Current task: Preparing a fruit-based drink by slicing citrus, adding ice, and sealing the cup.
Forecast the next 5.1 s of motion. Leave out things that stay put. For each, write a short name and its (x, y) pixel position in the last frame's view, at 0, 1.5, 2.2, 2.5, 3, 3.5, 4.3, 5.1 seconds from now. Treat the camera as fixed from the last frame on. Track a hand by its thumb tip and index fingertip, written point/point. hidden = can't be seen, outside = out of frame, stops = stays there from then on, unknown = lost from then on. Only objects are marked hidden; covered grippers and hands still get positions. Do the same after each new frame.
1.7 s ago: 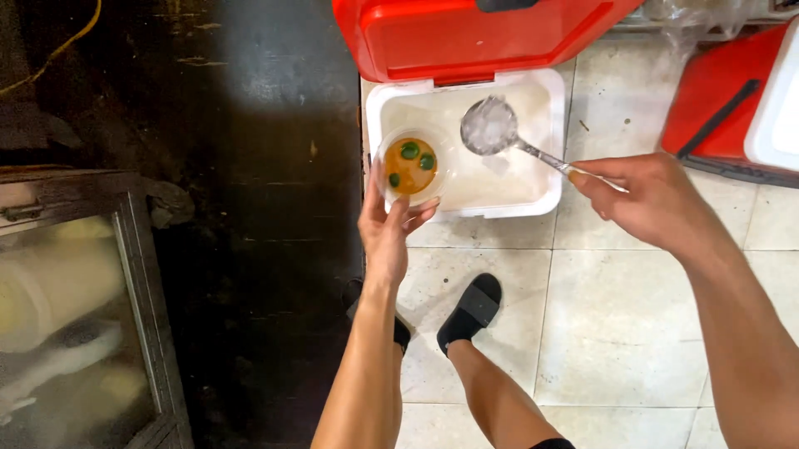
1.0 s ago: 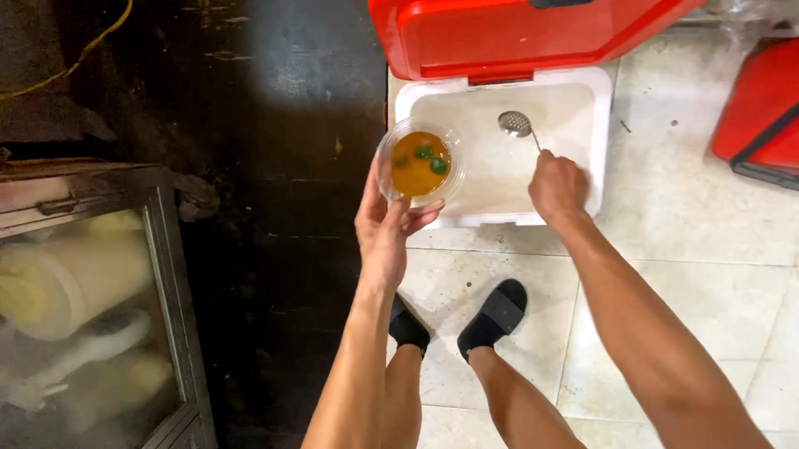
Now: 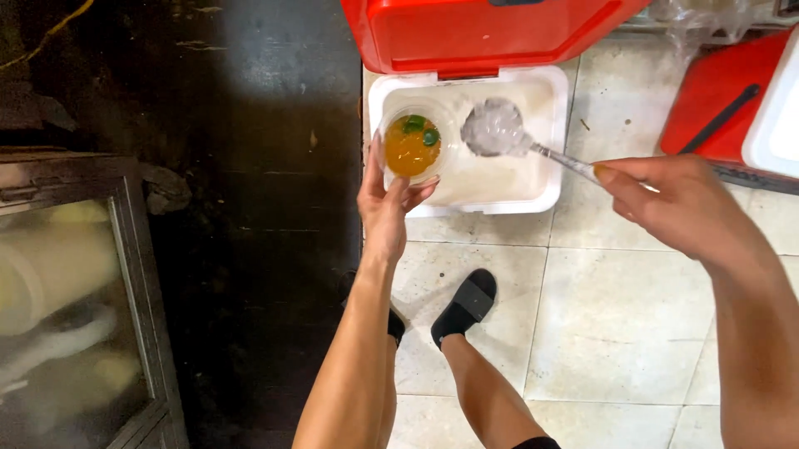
clear plastic cup of citrus drink: (412, 142) (389, 159) (430, 152) (384, 173) (375, 176) (387, 178) (354, 291) outside
metal slotted ladle: (527, 143) (478, 169) (516, 116) (502, 142) (461, 185) (495, 185) (439, 204) hidden
red cooler lid: (481, 32) (481, 32) (481, 32) (481, 32) (481, 32) (481, 32) (457, 115) outside
left hand: (405, 175)/(377, 135) (379, 187)/(351, 149) (412, 188)/(388, 139) (374, 206)/(346, 162) (366, 212)/(337, 166) (375, 213)/(345, 168) (337, 347)/(308, 276) outside
right hand: (601, 180)/(597, 170) (538, 182)/(530, 186) (543, 222)/(546, 189) (513, 168)/(512, 171) (505, 189)/(502, 194) (587, 235)/(586, 222) (518, 142)/(529, 77) outside

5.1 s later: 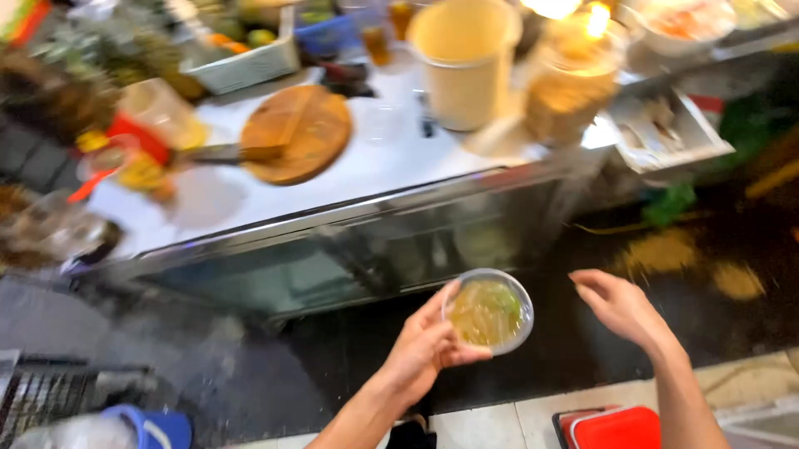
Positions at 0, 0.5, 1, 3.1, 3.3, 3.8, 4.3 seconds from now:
clear plastic cup of citrus drink: (487, 312) (295, 209) (320, 142) hidden hidden hidden hidden
left hand: (449, 338)/(456, 283) (283, 237)/(282, 197) (311, 161)/(302, 137) (83, 401)/(116, 398) outside outside outside
right hand: (579, 289)/(574, 276) (404, 156)/(420, 130) (404, 143)/(432, 102) (137, 241)/(146, 228) outside outside outside

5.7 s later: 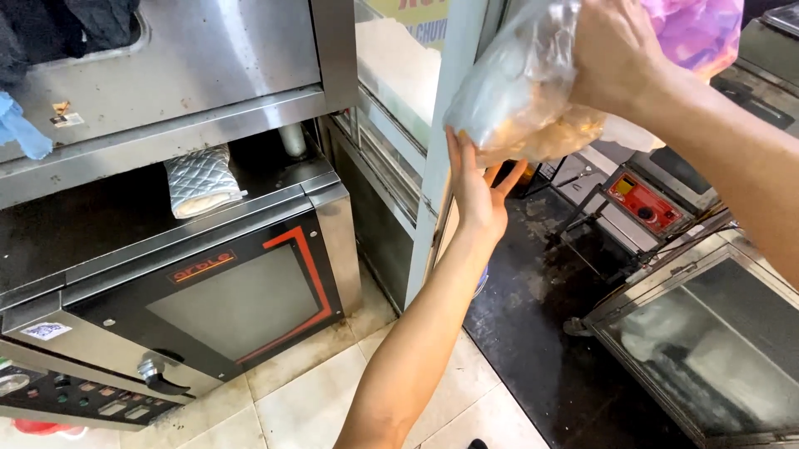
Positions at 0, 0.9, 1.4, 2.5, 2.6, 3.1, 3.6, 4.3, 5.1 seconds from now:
large plastic bag of packaging supplies: (524, 94) (531, 105) (648, 61) hidden hidden hidden hidden hidden hidden
left hand: (466, 137)/(448, 128) (479, 152)/(459, 150) (750, 197)/(700, 137) outside outside outside outside outside outside
right hand: (543, 80)/(553, 59) (549, 37)/(556, 31) outside outside outside outside outside outside outside

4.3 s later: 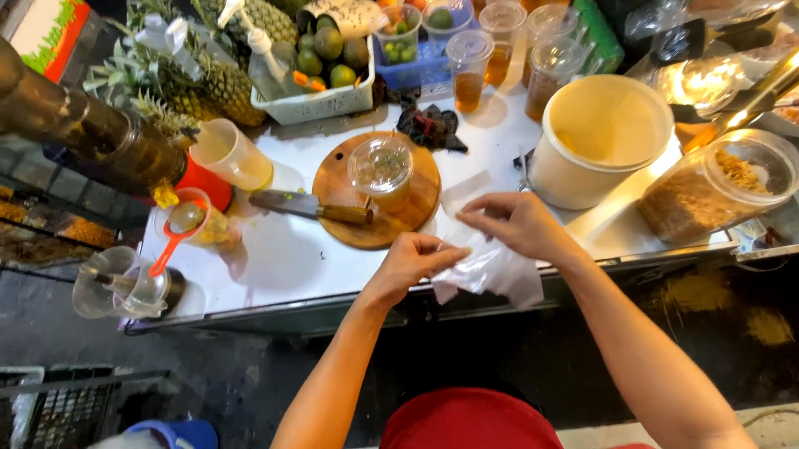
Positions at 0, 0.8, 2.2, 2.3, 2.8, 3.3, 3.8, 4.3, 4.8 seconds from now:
clear plastic cup of citrus drink: (385, 176) (385, 176) (385, 176) (385, 176) (390, 181) (469, 97) (482, 193) stops
clear plastic cup lid: (381, 166) (381, 166) (381, 166) (381, 166) (391, 169) (470, 72) (486, 175) (484, 185) (484, 185)
small clear plastic carrier bag: (487, 259) (426, 222) (358, 248) (350, 248) (335, 229) (442, 189) (475, 226) (477, 217) (479, 216)
left hand: (457, 253)/(463, 256) (391, 230)/(391, 224) (303, 234)/(306, 241) (304, 235)/(300, 248) (295, 211)/(293, 218) (407, 157)/(407, 175) (454, 194)/(461, 207) (460, 188)/(453, 182) (435, 193)/(433, 180)
right hand: (470, 221)/(465, 218) (470, 210)/(477, 209) (415, 243)/(411, 233) (407, 244)/(401, 225) (393, 213)/(359, 148) (465, 130)/(445, 37) (471, 206)/(479, 148) (498, 208)/(522, 149) (529, 198)/(524, 205)

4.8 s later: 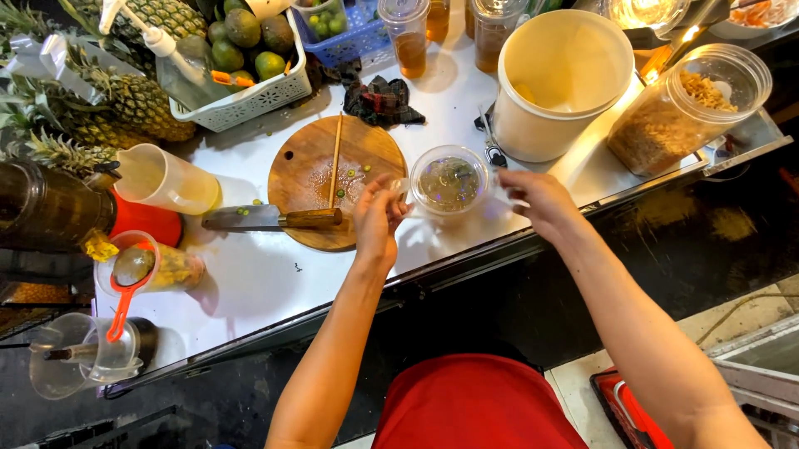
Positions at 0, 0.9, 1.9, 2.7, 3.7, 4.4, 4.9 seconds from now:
clear plastic cup of citrus drink: (448, 186) (448, 186) (448, 186) (448, 186) (448, 186) (458, 172) (446, 184)
clear plastic cup lid: (448, 180) (448, 180) (448, 180) (448, 180) (448, 180) (457, 155) (446, 169)
small clear plastic carrier bag: (449, 206) (449, 200) (438, 192) (435, 190) (451, 195) (457, 180) (441, 184)
left hand: (395, 192)/(389, 175) (431, 187)/(392, 129) (422, 171)/(411, 143) (417, 166)/(414, 149) (430, 179)/(410, 141) (433, 148)/(377, 44) (420, 164)/(401, 96)
right hand: (499, 175)/(495, 182) (483, 156)/(498, 135) (449, 155)/(447, 131) (425, 175)/(428, 135) (474, 136)/(500, 113) (491, 116)/(476, 101) (439, 145)/(443, 125)

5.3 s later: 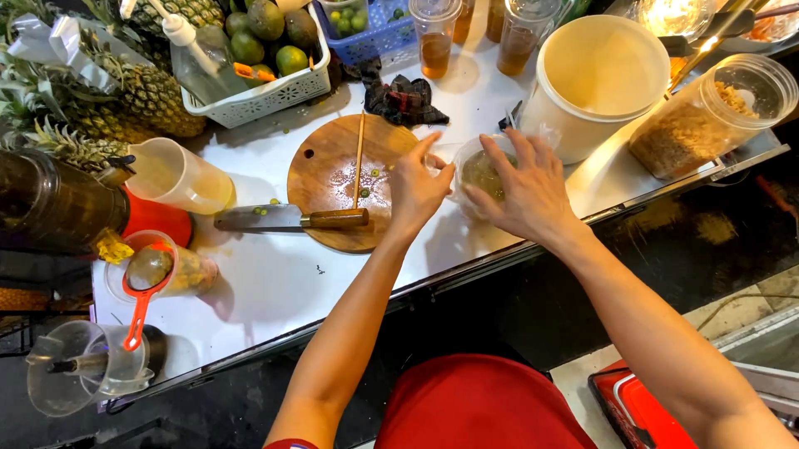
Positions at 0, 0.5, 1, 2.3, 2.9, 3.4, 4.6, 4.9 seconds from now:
small clear plastic carrier bag: (474, 187) (471, 187) (471, 183) (479, 172) (507, 177) (497, 172) (498, 176) (496, 179)
left hand: (450, 164)/(441, 129) (449, 164)/(444, 124) (452, 143)/(416, 72) (475, 129)/(469, 129) (504, 174)/(496, 146) (493, 197)/(492, 160) (488, 201)/(495, 175) (488, 199)/(494, 172)
right hand: (466, 196)/(481, 138) (465, 208)/(472, 144) (460, 201)/(463, 150) (463, 205)/(465, 161) (519, 139)/(534, 116) (521, 136)/(512, 121) (502, 135)/(496, 134) (495, 135)/(500, 133)

